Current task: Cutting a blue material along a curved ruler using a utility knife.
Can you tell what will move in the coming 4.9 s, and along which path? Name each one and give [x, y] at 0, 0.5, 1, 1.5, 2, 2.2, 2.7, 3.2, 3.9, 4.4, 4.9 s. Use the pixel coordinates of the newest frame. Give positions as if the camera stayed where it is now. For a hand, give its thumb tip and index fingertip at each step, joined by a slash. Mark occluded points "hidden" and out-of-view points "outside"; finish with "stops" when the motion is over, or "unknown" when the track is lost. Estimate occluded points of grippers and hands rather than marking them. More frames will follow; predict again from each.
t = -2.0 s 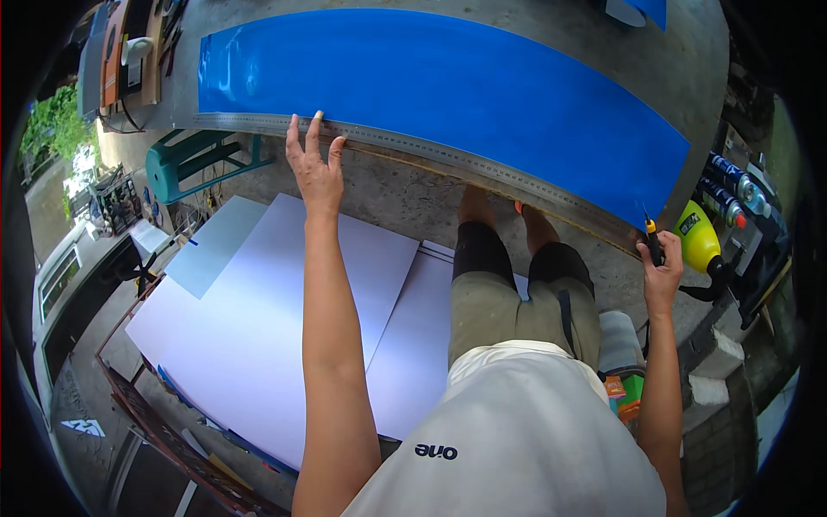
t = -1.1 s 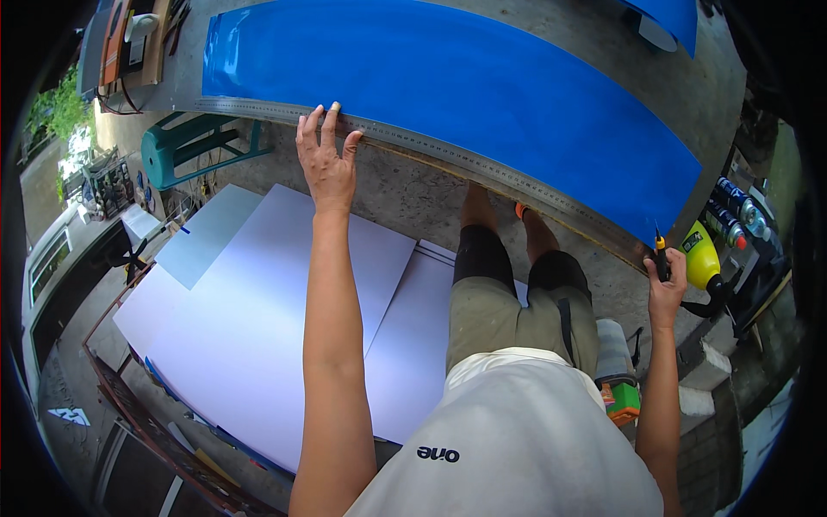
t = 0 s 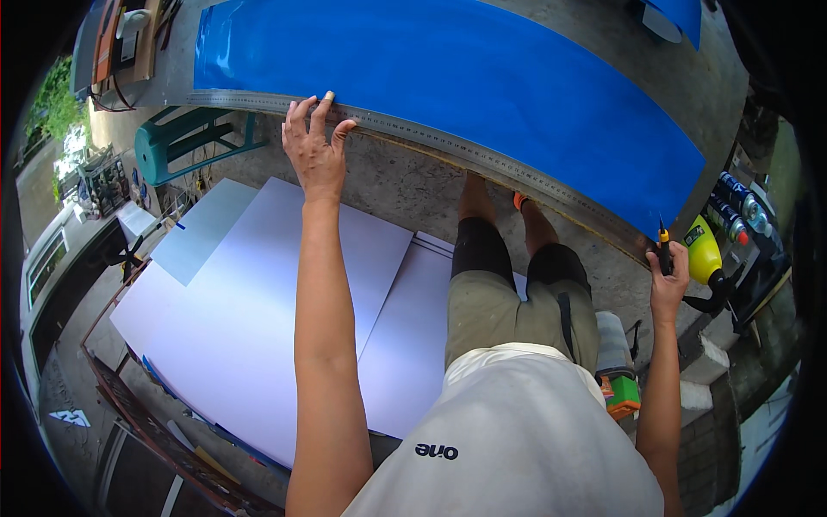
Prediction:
left hand: [357, 121]/[332, 94] [357, 119]/[333, 95] [356, 120]/[333, 98] [355, 122]/[330, 102] [285, 98]/[286, 105] [287, 100]/[285, 110] [290, 97]/[291, 110] [277, 99]/[281, 107] [289, 98]/[285, 106] [292, 99]/[280, 107] [357, 114]/[322, 88]

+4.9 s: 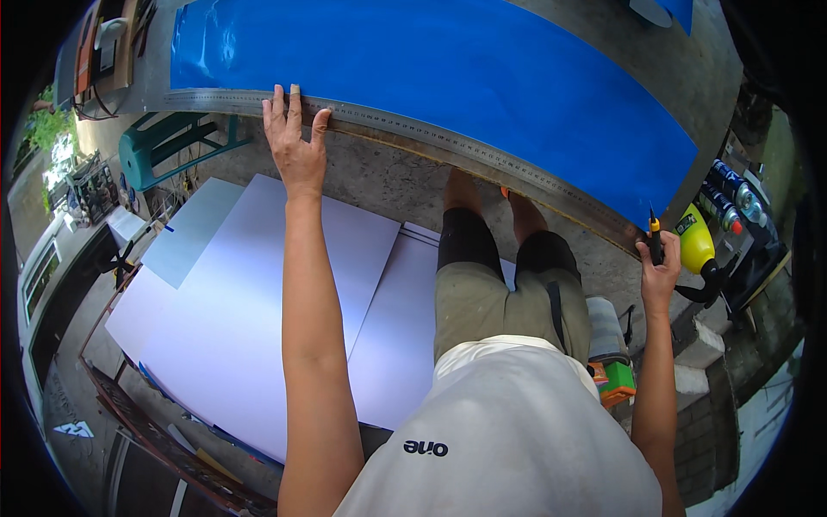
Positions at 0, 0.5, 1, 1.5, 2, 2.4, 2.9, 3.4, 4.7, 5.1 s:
long steel ruler: [426, 132] [426, 133] [426, 133] [425, 132] [427, 134] [451, 145] [488, 157] [456, 146] [431, 136] [478, 155]
left hand: [333, 110]/[297, 85] [334, 112]/[297, 88] [333, 113]/[297, 92] [332, 111]/[298, 91] [330, 109]/[297, 89] [318, 111]/[290, 91] [311, 110]/[284, 90] [316, 110]/[287, 92] [331, 111]/[296, 93] [361, 124]/[298, 108]

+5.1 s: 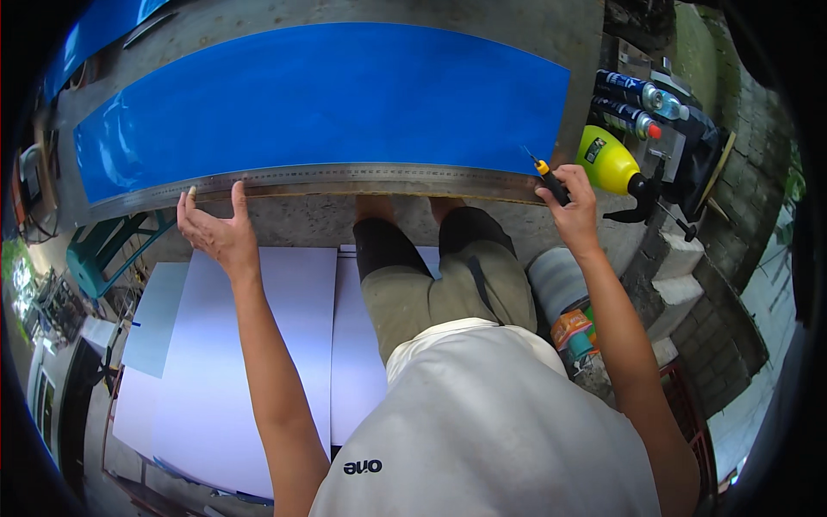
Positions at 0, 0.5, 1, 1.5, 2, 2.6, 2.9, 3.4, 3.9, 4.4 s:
long steel ruler: [342, 172] [317, 172] [248, 173] [246, 167] [249, 167] [251, 168] hidden hidden hidden hidden
yellow and black utility knife: [549, 180] [558, 178] [343, 134] [242, 161] [240, 162] [238, 162] [239, 160] [239, 162] [243, 162] [255, 160]
left hand: [240, 183]/[187, 189] [264, 174]/[203, 183] [276, 164]/[208, 177] [288, 168]/[215, 172] [286, 166]/[215, 171] [285, 162]/[214, 172] unknown
right hand: [540, 190]/[553, 177] [547, 191]/[560, 177] [377, 155]/[331, 112] [274, 170]/[232, 151] [276, 169]/[231, 152] [276, 171]/[230, 153] [277, 169]/[230, 151] [277, 174]/[230, 154] [280, 175]/[234, 154] [297, 163]/[243, 151]

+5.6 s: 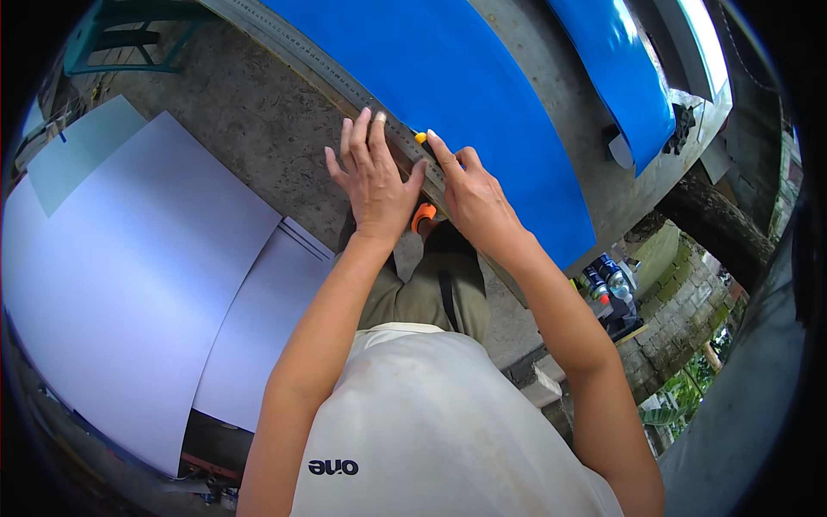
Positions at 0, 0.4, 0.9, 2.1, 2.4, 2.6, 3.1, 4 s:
long steel ruler: [394, 131] [399, 135] [407, 143] [421, 162] [421, 162] [422, 165] hidden hidden
yellow and black utility knife: [429, 149] [432, 150] [492, 219] [516, 259] [526, 275] [527, 279] [531, 286] [531, 285]
left hand: [416, 155]/[370, 109] [436, 175]/[387, 120] [438, 172]/[391, 130] [484, 232]/[449, 186] [481, 232]/[445, 185] [480, 232]/[442, 185] unknown
right hand: [454, 190]/[433, 135] [459, 188]/[438, 138] [508, 248]/[496, 210] [527, 283]/[521, 254] [535, 296]/[530, 268] [537, 302]/[532, 274] [539, 309]/[536, 280] [539, 304]/[535, 280]

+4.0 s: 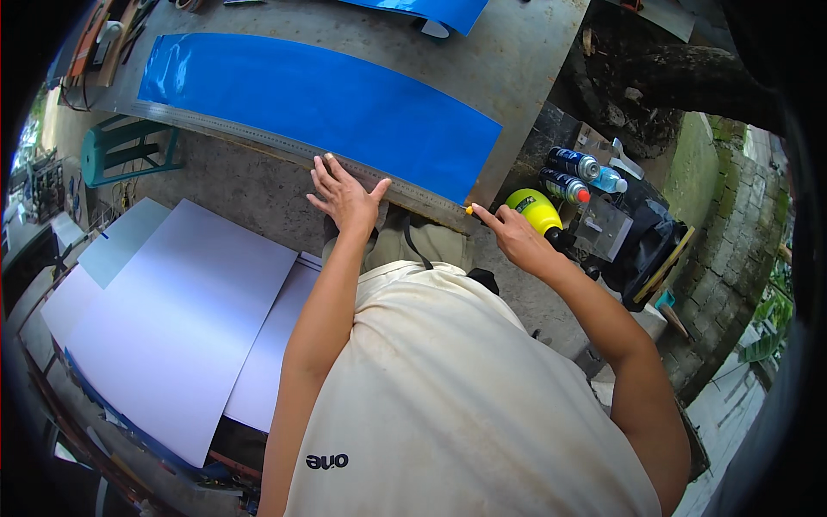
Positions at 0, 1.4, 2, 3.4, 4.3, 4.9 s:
long steel ruler: hidden [280, 139] [283, 208] [121, 142] [175, 137] [172, 118]
yellow and black utility knife: [477, 215] [498, 260] [469, 253] [161, 186] [154, 196] [160, 196]
right hand: [502, 234]/[476, 206] [492, 283]/[504, 268] [456, 270]/[463, 267] [157, 198]/[160, 182] [148, 189]/[156, 192] [156, 187]/[163, 189]

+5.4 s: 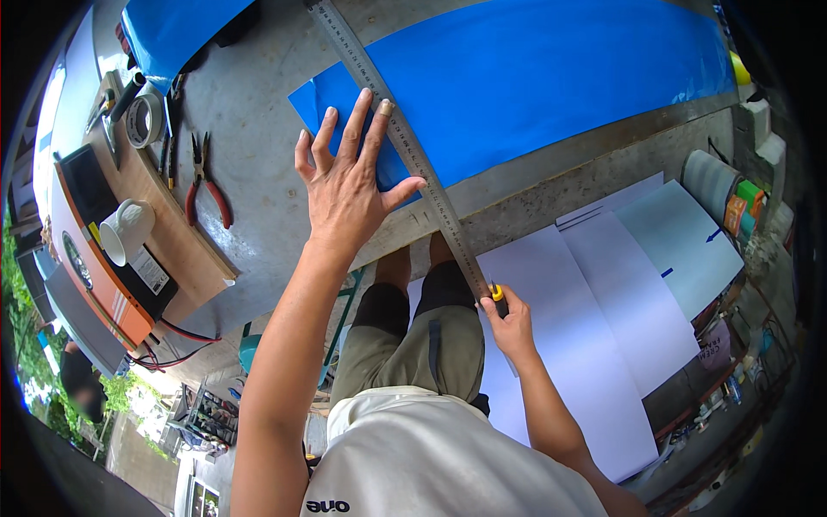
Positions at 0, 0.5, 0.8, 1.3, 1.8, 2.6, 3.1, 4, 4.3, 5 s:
long steel ruler: [437, 200] [437, 202] [438, 201] [439, 200] [438, 199] [436, 199] [437, 198] [436, 199] [439, 198] [434, 181]
yellow and black utility knife: [499, 299] [493, 284] [493, 279] [491, 279] [490, 279] [489, 280] [490, 280] [492, 278] [488, 216] [419, 127]
right hand: [482, 298]/[486, 289] [478, 285]/[483, 268] [478, 279]/[482, 257] [477, 279]/[480, 257] [478, 281]/[479, 258] [479, 285]/[479, 259] [479, 286]/[479, 260] [483, 284]/[482, 256] [481, 243]/[493, 195] [433, 170]/[427, 103]

